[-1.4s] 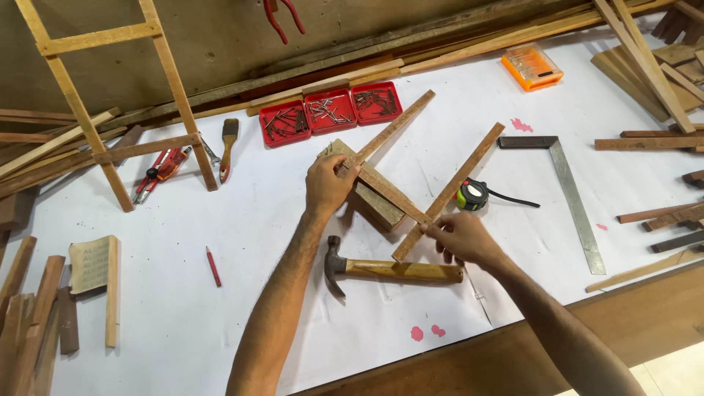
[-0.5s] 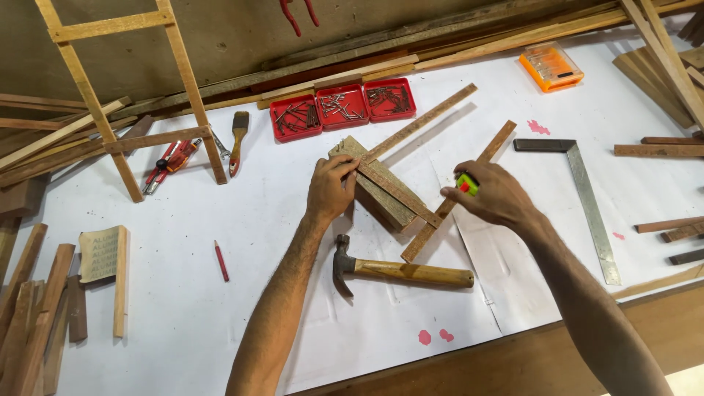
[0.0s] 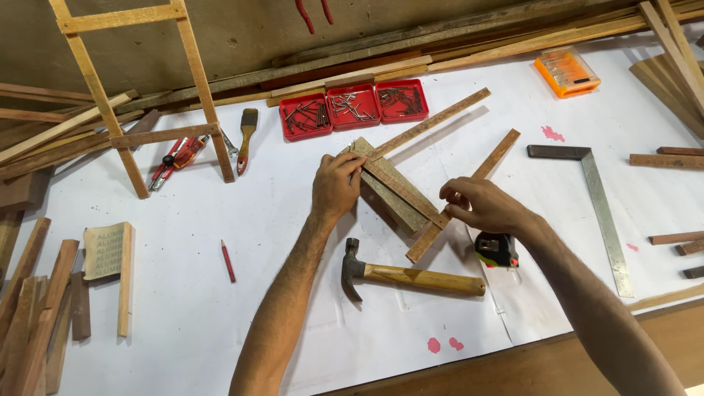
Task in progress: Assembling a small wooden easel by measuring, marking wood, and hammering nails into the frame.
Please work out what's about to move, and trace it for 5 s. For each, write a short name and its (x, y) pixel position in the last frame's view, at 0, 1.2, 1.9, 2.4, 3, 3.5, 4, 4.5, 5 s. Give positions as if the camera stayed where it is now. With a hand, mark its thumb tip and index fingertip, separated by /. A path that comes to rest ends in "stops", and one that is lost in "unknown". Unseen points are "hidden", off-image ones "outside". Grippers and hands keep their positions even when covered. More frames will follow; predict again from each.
H-shaped wooden frame with one crossbar: (405, 191) (391, 186) (396, 194) (396, 194) (396, 194) (396, 194) (396, 194) (396, 194) (408, 195)
black and green tape measure: (496, 249) (507, 251) (316, 263) (163, 271) (190, 272) (333, 206) (387, 171) (388, 171) (362, 151)
red pencil: (228, 262) (228, 262) (228, 262) (229, 259) hidden hidden hidden (455, 215) (449, 213)
left hand: (360, 171)/(364, 160) (422, 210)/(424, 199) (340, 272)/(328, 219) (177, 263)/(163, 244) (203, 271)/(196, 246) (354, 214)/(337, 185) (407, 192)/(379, 159) (395, 194)/(375, 159) (379, 169)/(355, 141)
right hand: (447, 210)/(445, 200) (502, 275)/(501, 229) (334, 285)/(322, 229) (234, 278)/(213, 281) (234, 265)/(237, 255) (368, 225)/(369, 226) (439, 223)/(437, 230) (434, 226)/(442, 231) (434, 226)/(427, 207)

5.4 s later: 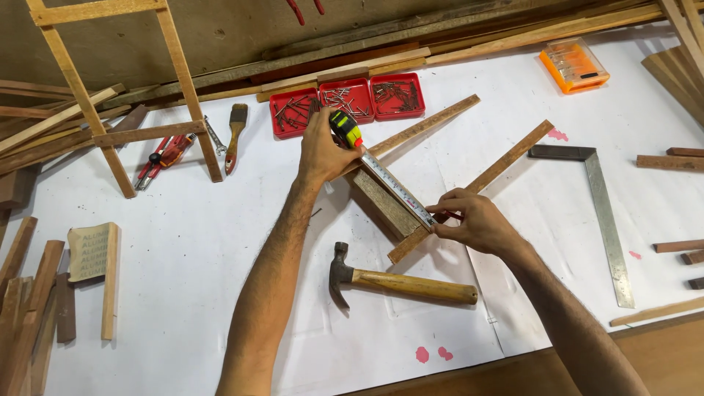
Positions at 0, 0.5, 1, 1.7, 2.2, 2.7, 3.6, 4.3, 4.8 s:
red pencil: (451, 216) (452, 209) (454, 210) (452, 210) (386, 133) (371, 139) (378, 162) (379, 156) (386, 130)
right hand: (434, 228)/(426, 212) (435, 226)/(428, 207) (437, 229)/(430, 213) (431, 229)/(425, 212) (365, 132)/(367, 155) (355, 138)/(354, 139) (362, 162)/(365, 155) (359, 160)/(362, 153) (364, 130)/(370, 137)

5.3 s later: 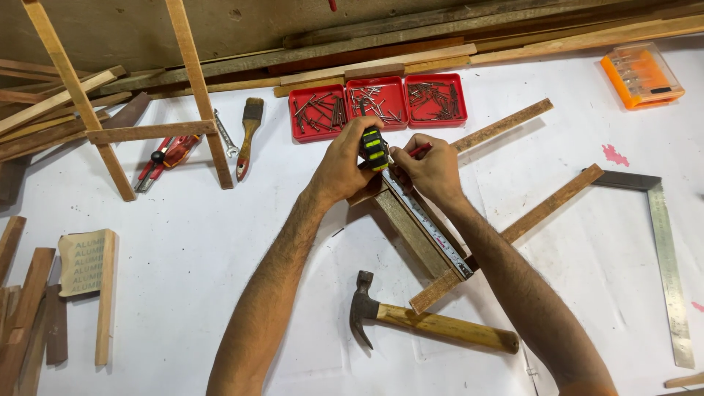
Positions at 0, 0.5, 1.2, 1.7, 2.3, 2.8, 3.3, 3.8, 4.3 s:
black and green tape measure: (374, 148) (374, 150) (378, 147) (329, 167) (270, 254) (167, 301) (162, 307) (158, 313) (158, 313)
red pencil: (416, 152) (420, 152) (429, 185) (442, 218) (323, 270) (213, 299) (201, 305) stops
left hand: (387, 163)/(382, 123) (387, 164)/(382, 125) (396, 170)/(383, 126) (365, 197)/(328, 161) (288, 292)/(260, 254) (162, 343)/(147, 300) (158, 350)/(138, 295) (314, 266)/(309, 252) (333, 233)/(330, 226)
right hand: (394, 150)/(404, 162) (395, 148)/(404, 163) (398, 193)/(409, 190) (402, 236)/(411, 234) (300, 290)/(292, 271) (203, 306)/(191, 288) (195, 313)/(201, 292) (362, 341)/(371, 319) (366, 329)/(392, 317)

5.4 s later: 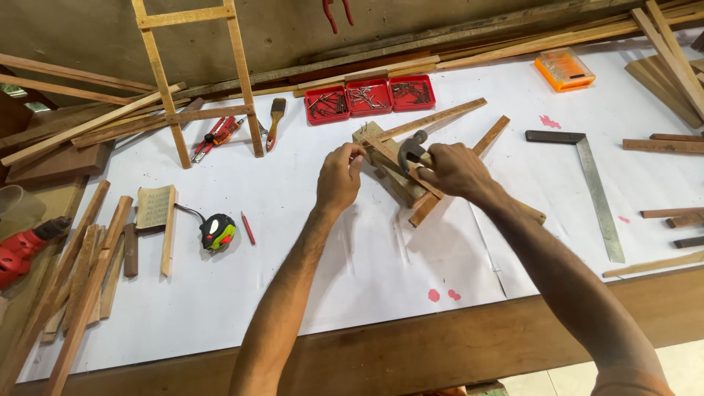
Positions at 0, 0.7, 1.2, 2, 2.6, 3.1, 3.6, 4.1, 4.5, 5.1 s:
H-shaped wooden frame with one crossbar: (403, 166) (409, 171) (409, 169) (408, 176) (408, 175) (409, 174) (409, 173) (410, 177) (415, 184) (415, 181)
claw hammer with wooden handle: (456, 181) (463, 189) (465, 188) (441, 132) (438, 133) (437, 133) (438, 132) (427, 140) (421, 151) (423, 166)
left hand: (360, 156)/(361, 154) (378, 141)/(376, 137) (381, 139)/(378, 138) (382, 141)/(378, 141) (383, 141)/(379, 141) (382, 139)/(381, 138) (383, 139)/(381, 138) (383, 140)/(380, 139) (375, 144)/(379, 136) (385, 137)/(383, 136)
right hand: (417, 171)/(430, 166) (432, 190)/(436, 183) (429, 188)/(438, 187) (418, 126)/(418, 123) (418, 133)/(413, 131) (417, 132)/(413, 132) (416, 130)/(416, 130) (403, 140)/(408, 135) (390, 147)/(400, 140) (398, 171)/(409, 158)

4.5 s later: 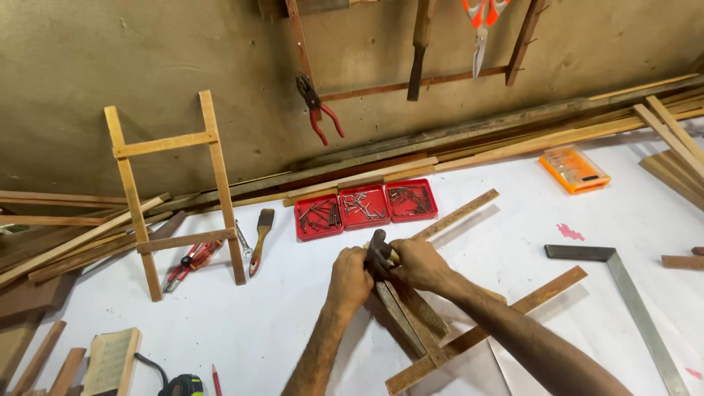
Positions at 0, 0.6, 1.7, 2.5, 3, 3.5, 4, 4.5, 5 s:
H-shaped wooden frame with one crossbar: (414, 315) (414, 312) (409, 302) stops
claw hammer with wooden handle: (418, 268) (421, 287) (434, 290) (437, 289) (439, 294) stops
left hand: (365, 266)/(368, 256) (375, 259)/(373, 257) (376, 255)/(374, 255) (377, 256)/(374, 257) (376, 258)/(369, 259) (373, 255)/(370, 251) (376, 250)/(372, 242) (374, 247)/(364, 250) (376, 249)/(363, 251)
right hand: (382, 271)/(393, 260) (392, 301)/(405, 281) (404, 304)/(416, 289) (408, 304)/(416, 290) (399, 268)/(408, 280) (399, 269)/(405, 279) (397, 271)/(405, 277) (397, 272)/(405, 283) (394, 269)/(403, 277)

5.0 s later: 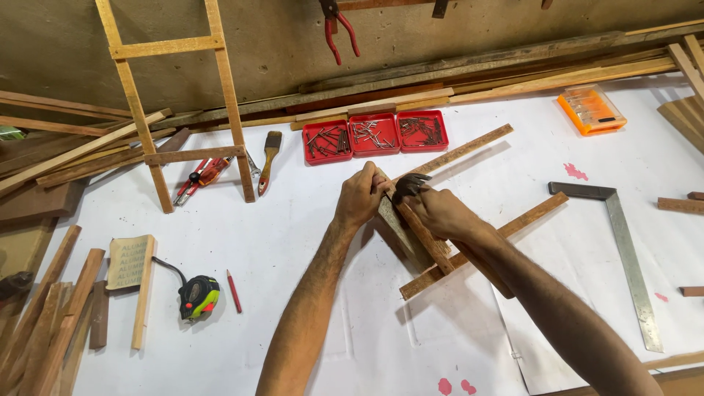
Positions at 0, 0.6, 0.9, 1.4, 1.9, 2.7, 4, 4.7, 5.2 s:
claw hammer with wooden handle: (445, 225) (436, 214) (436, 213) (435, 209) (434, 208) (434, 207) (438, 213) (435, 207) (437, 176)
right hand: (408, 198)/(414, 207) (407, 187)/(411, 188) (404, 190)/(409, 189) (403, 185)/(408, 189) (404, 182)/(409, 185) (403, 181)/(406, 180) (406, 187)/(412, 191) (406, 183)/(410, 187) (418, 176)/(424, 169)

